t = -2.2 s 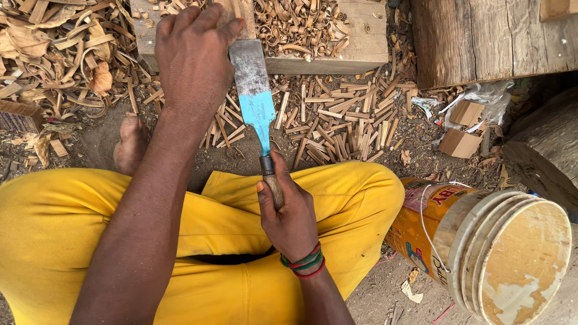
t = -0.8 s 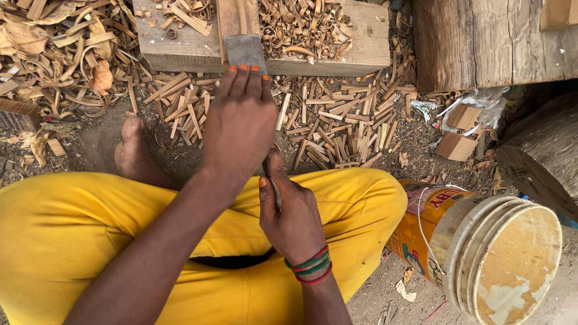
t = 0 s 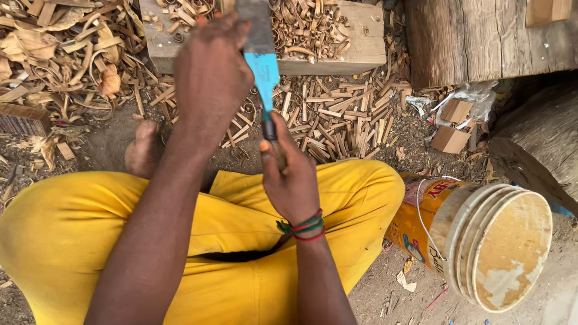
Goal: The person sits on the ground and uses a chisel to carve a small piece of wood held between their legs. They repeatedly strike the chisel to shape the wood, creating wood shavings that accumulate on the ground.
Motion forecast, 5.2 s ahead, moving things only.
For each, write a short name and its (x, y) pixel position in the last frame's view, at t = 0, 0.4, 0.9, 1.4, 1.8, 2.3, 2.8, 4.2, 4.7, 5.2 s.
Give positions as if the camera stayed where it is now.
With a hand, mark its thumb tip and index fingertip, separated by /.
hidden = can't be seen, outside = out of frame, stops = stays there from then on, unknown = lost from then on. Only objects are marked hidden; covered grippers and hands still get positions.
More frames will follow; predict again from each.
wide chisel with blue-painted blade and wooden handle: (266, 79) (279, 121) (269, 109) (259, 81) (298, 96) (279, 117) (277, 118) (265, 120) stops
left hand: (228, 51)/(245, 24) (221, 54)/(227, 25) (243, 83)/(251, 68) (256, 65)/(257, 41) (244, 52)/(253, 28) (241, 52)/(248, 37) (239, 47)/(250, 34) (234, 55)/(248, 31) (233, 51)/(248, 29) (236, 64)/(250, 37)
right hand: (264, 145)/(275, 113) (281, 182)/(289, 153) (270, 174)/(277, 142) (256, 146)/(263, 115) (282, 155)/(296, 126) (276, 181)/(287, 148) (275, 185)/(286, 151) (264, 188)/(274, 154) (266, 187)/(276, 154) (263, 181)/(273, 148)

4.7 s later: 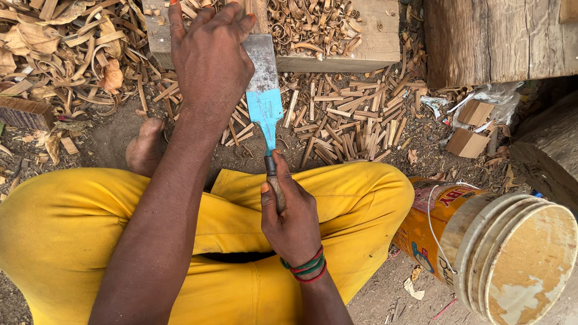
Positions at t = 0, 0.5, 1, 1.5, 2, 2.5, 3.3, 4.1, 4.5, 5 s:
wide chisel with blue-painted blade and wooden handle: (266, 115) (265, 114) (256, 106) (259, 85) (290, 118) (280, 121) (279, 119) (454, 144) (453, 147) (461, 153)
left hand: (235, 43)/(250, 19) (237, 57)/(252, 27) (263, 87)/(265, 60) (229, 60)/(255, 45) (237, 53)/(253, 32) (238, 44)/(248, 30) outside outside (328, 118)/(330, 112) (338, 133)/(350, 132)
right hand: (266, 187)/(277, 153) (263, 181)/(274, 146) (253, 177)/(266, 144) (250, 152)/(267, 117) (285, 183)/(298, 152) (273, 190)/(286, 157) (272, 186)/(286, 151) (405, 197)/(429, 174) (414, 208)/(426, 173) (417, 210)/(427, 174)

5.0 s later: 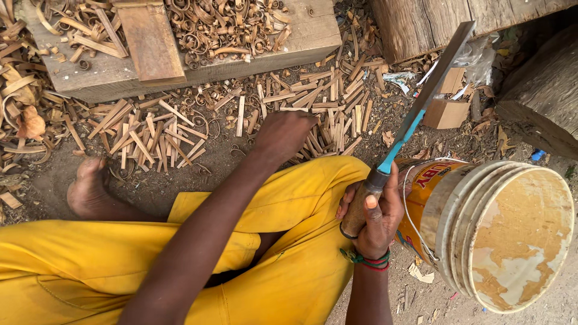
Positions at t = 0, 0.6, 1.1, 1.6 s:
wide chisel with blue-painted blade and wooden handle: (411, 126) (412, 124) (382, 118) (362, 115)
small thin wooden stick: hidden (306, 116) (187, 67) (148, 29)
left hand: (298, 127)/(312, 124) (303, 114)/(313, 103) (178, 73)/(177, 50) (154, 58)/(157, 49)
right hand: (371, 199)/(385, 156) (371, 195)/(390, 154) (352, 195)/(372, 153) (331, 189)/(358, 154)

